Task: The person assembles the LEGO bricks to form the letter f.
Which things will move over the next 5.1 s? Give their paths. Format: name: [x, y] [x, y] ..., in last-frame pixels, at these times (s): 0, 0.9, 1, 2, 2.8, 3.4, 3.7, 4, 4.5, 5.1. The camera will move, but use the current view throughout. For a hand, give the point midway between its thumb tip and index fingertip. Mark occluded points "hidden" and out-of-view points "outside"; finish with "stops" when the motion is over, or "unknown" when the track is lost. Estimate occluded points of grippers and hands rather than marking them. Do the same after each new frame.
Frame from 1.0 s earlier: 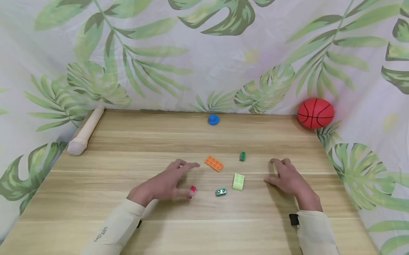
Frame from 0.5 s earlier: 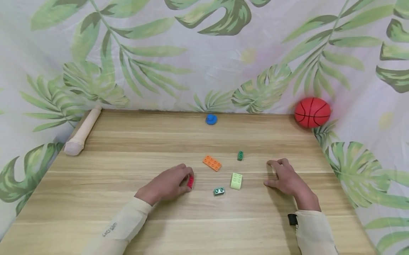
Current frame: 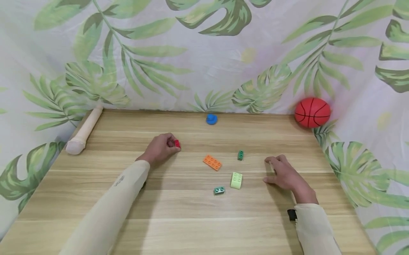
small red LEGO brick: [177, 144] [207, 136] [207, 136] [207, 142] stops
small dark green LEGO brick: [240, 154] [241, 155] [241, 153] [239, 155] [239, 156] [239, 156] [239, 156] [239, 156] [239, 156] [231, 153]
left hand: [172, 147] [200, 138] [200, 138] [199, 142] stops
right hand: [255, 170] [232, 151] [230, 151] [228, 157] [229, 157] [228, 157] [229, 156] [229, 156] [229, 157] [221, 155]

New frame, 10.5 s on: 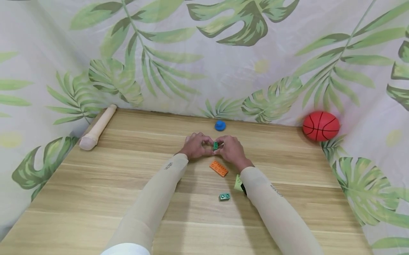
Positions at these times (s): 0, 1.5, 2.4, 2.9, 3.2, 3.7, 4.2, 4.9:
right hand: [206, 148] [208, 149] [205, 167] [208, 170] stops

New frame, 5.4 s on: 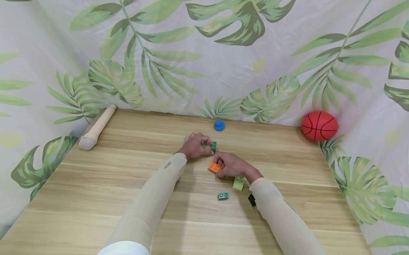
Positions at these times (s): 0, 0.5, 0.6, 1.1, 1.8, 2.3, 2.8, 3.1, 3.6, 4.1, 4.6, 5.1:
flat orange LEGO plate: [216, 168] [216, 168] [216, 168] [216, 168] [216, 168] [216, 167] [218, 159] [218, 152] [219, 145] stops

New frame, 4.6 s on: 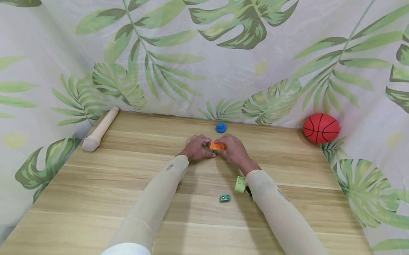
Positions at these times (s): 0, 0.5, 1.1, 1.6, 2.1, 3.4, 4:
right hand: [209, 147] [209, 147] [210, 147] [209, 148] [209, 147] [221, 154] [212, 194]

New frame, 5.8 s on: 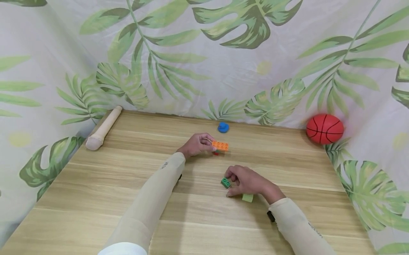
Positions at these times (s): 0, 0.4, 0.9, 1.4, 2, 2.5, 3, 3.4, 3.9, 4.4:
dark green LEGO brick with eyes: [226, 183] [228, 184] [229, 184] [229, 184] [229, 183] [229, 177] [230, 162] [232, 144] [225, 142] [221, 144]
right hand: [218, 185] [217, 186] [218, 186] [218, 185] [218, 185] [218, 180] [220, 163] [222, 145] [215, 143] [210, 145]

